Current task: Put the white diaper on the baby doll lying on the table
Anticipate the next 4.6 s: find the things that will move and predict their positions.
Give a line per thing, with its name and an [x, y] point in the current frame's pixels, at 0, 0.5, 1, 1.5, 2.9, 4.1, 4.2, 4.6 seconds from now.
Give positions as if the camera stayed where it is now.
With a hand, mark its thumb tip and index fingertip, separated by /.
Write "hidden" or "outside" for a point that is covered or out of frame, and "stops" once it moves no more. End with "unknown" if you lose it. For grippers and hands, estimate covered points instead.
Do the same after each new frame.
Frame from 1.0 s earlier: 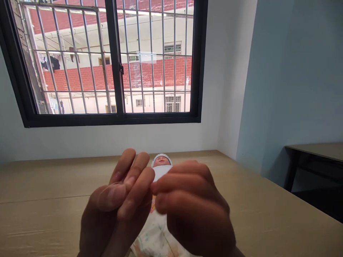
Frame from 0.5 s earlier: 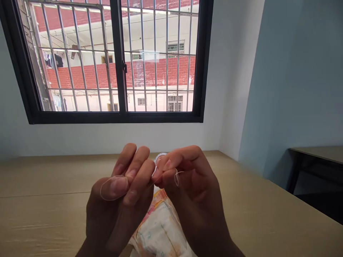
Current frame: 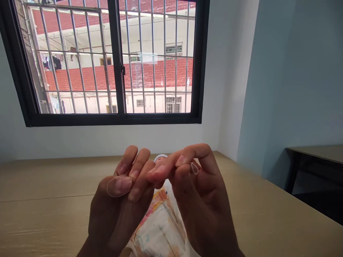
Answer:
thin white thread: [194, 168] [193, 151] [163, 154] [152, 163] hidden [142, 172] [141, 172] [145, 184]
left hand: [136, 180]/[116, 175] [133, 169]/[131, 171] [156, 161]/[159, 160] [126, 157]/[123, 136] [135, 155]/[116, 141] [137, 162]/[117, 155] [136, 162]/[113, 154] [146, 184]/[110, 155]
right hand: [173, 169]/[183, 177] [181, 149]/[182, 159] [163, 155]/[165, 160] [153, 166]/[152, 171] [149, 178]/[140, 194] [152, 173]/[146, 179] [152, 174]/[145, 181] [143, 187]/[149, 192]

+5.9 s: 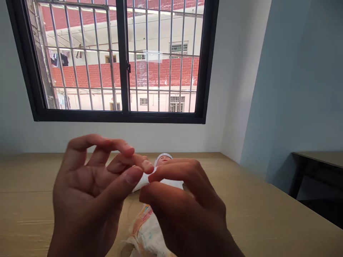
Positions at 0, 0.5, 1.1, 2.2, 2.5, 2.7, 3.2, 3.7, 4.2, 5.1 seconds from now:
thin white thread: hidden hidden hidden [155, 167] [134, 174] [156, 172] [161, 168] [157, 170] hidden hidden
left hand: [147, 165]/[109, 145] [136, 161]/[127, 146] [144, 176]/[134, 154] [134, 171]/[137, 143] [132, 163]/[139, 146] [131, 165]/[141, 151] [135, 161]/[153, 155] [164, 191]/[154, 153] [180, 199]/[156, 161] [177, 193]/[154, 158]
right hand: [152, 185]/[143, 199] [153, 179]/[152, 192] [157, 178]/[141, 188] [160, 168]/[164, 176] [162, 171]/[166, 177] [158, 171]/[165, 181] [164, 163]/[170, 172] [163, 168]/[165, 179] [154, 184]/[159, 197] [153, 179]/[162, 187]

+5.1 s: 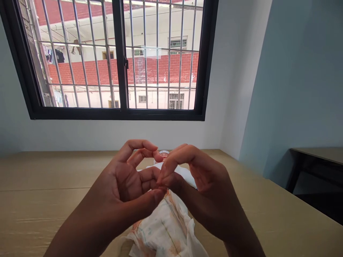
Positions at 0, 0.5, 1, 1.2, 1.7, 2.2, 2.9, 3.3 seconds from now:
left hand: [180, 189]/[155, 153] [177, 190]/[159, 156] [174, 190]/[161, 157] [166, 186]/[157, 156] [162, 181]/[153, 152] [128, 168]/[132, 145] [166, 195]/[134, 153] [166, 199]/[128, 154]
right hand: [155, 175]/[164, 184] [155, 176]/[161, 187] [154, 180]/[159, 192] [157, 173]/[157, 184] [165, 162]/[165, 172] [182, 156]/[184, 165] [183, 158]/[185, 164] [184, 160]/[185, 168]

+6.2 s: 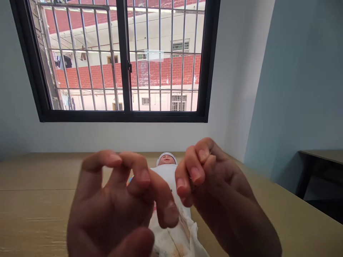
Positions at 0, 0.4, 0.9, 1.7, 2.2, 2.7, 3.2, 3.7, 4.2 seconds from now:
thin white thread: hidden hidden [210, 151] [177, 162] [158, 168] hidden hidden hidden hidden
right hand: [204, 155]/[206, 180] [195, 163]/[197, 180] [209, 144]/[208, 162] [203, 149]/[203, 165] [195, 164]/[195, 180] [214, 143]/[216, 155] [174, 183]/[183, 192] [208, 154]/[210, 163] unknown

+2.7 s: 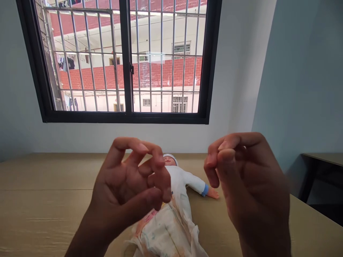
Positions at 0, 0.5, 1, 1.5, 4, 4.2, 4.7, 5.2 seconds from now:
left hand: [169, 187]/[149, 158] [161, 161]/[145, 147] [171, 169]/[155, 150] [154, 163]/[116, 143] [145, 170]/[139, 148] [144, 198]/[130, 146] [151, 194]/[131, 141] [167, 199]/[135, 148]
right hand: [217, 145]/[218, 157] [178, 185]/[187, 193] [211, 156]/[213, 165] [219, 194]/[231, 218] unknown

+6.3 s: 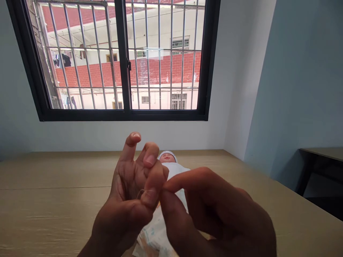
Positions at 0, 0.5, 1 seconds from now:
thin white thread: [141, 192] [145, 187] [141, 185]
right hand: [162, 186]/[165, 213] [156, 200]/[156, 217] [147, 203]/[152, 215]

